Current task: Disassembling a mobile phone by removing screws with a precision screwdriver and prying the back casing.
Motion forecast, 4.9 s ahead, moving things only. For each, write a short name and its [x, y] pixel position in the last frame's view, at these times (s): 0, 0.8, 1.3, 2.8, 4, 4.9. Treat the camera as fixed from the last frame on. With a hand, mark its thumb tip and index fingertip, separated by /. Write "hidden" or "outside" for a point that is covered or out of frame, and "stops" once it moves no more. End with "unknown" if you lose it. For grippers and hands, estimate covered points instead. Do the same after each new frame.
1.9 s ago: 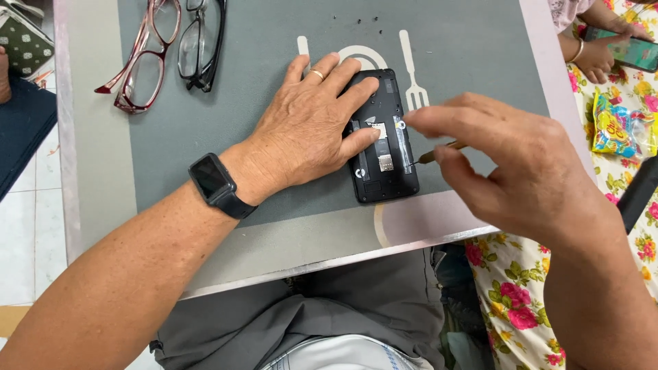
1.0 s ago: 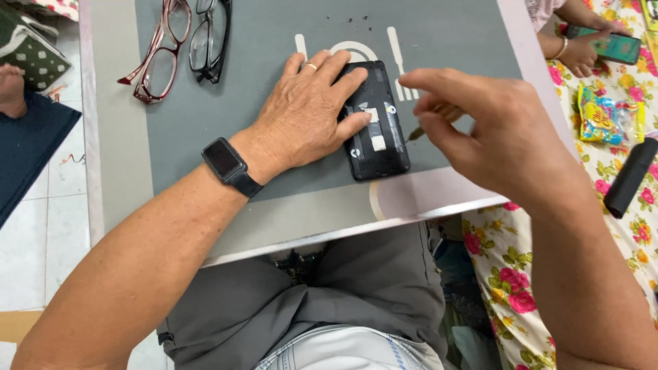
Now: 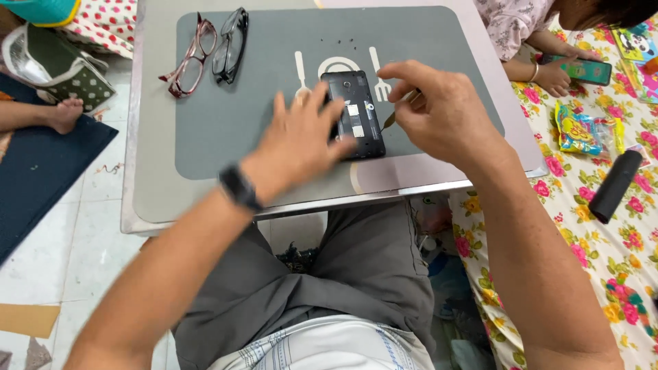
left hand: [356, 140]/[341, 102] [323, 185]/[344, 167] [361, 188]/[341, 138] [351, 172]/[345, 140] stops
right hand: [411, 103]/[380, 80] [404, 110]/[384, 91] [392, 109]/[356, 93] [398, 106]/[371, 84] [383, 107]/[379, 82] [392, 104]/[373, 84]

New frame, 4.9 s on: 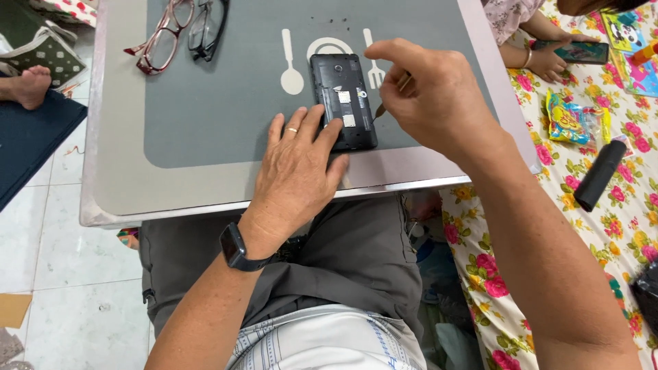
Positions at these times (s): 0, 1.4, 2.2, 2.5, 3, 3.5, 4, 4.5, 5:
gold precision screwdriver: [395, 92] [416, 78] [396, 27] [406, 31] [412, 32] [414, 33] [424, 48] [429, 136] [423, 134]
left hand: [343, 156]/[337, 122] [315, 118]/[321, 99] [350, 46]/[357, 39] [350, 41]/[346, 50] [344, 19]/[348, 19] unknown
right hand: [389, 82]/[369, 58] [416, 70]/[401, 30] [393, 17]/outside [404, 19]/outside [414, 17]/[416, 9] [412, 21]/[415, 14] [430, 37]/[434, 16] [437, 116]/[439, 95] [431, 114]/[433, 93]

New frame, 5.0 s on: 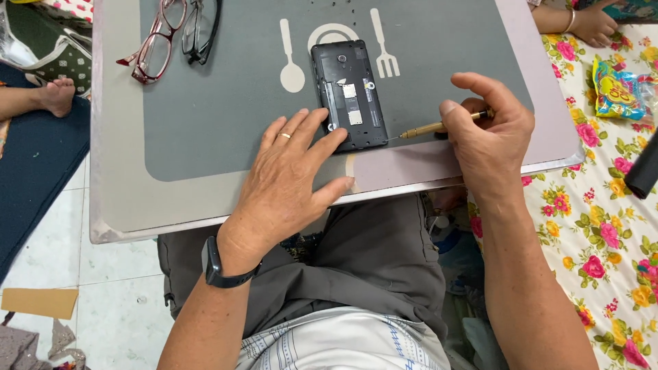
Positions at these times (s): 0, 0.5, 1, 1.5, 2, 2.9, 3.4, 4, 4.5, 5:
gold precision screwdriver: [440, 125] [435, 126] [403, 110] [403, 114] [407, 116] [401, 115] [404, 118] [402, 112] [405, 114] [409, 117]
right hand: [449, 102]/[451, 78] [439, 103]/[437, 83] [403, 100]/[376, 71] [401, 105]/[376, 89] [404, 113]/[384, 95] [393, 108]/[371, 96] [396, 104]/[385, 88] [401, 110]/[375, 83] [394, 103]/[378, 84] [398, 96]/[408, 101]

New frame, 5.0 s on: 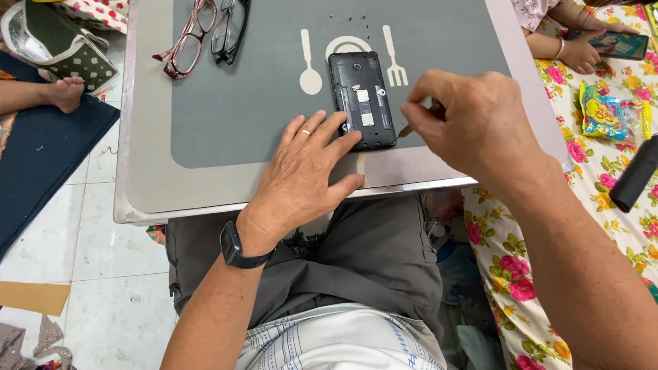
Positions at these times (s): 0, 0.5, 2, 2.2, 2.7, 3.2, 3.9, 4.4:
right hand: [411, 100]/[419, 105] [422, 115]/[396, 91] [412, 110]/[387, 87] [405, 107]/[388, 89] [414, 114]/[381, 94] [408, 107]/[389, 90] [411, 114]/[388, 87] [413, 113]/[389, 85]

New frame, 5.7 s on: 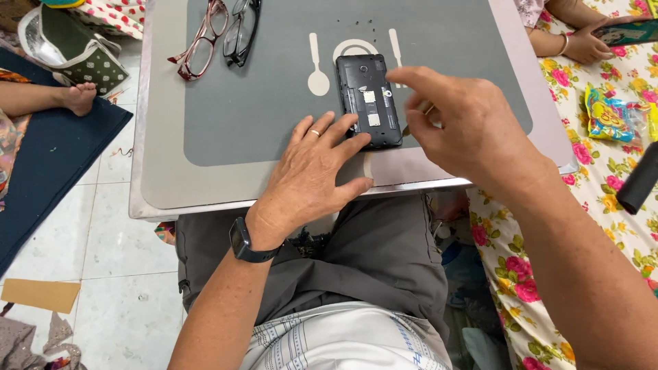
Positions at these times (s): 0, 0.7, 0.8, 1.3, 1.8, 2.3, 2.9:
right hand: [417, 112]/[396, 79] [412, 109]/[389, 81] [416, 109]/[393, 87] [407, 109]/[392, 88] [420, 105]/[399, 84] [406, 93]/[438, 94] [425, 103]/[401, 78]

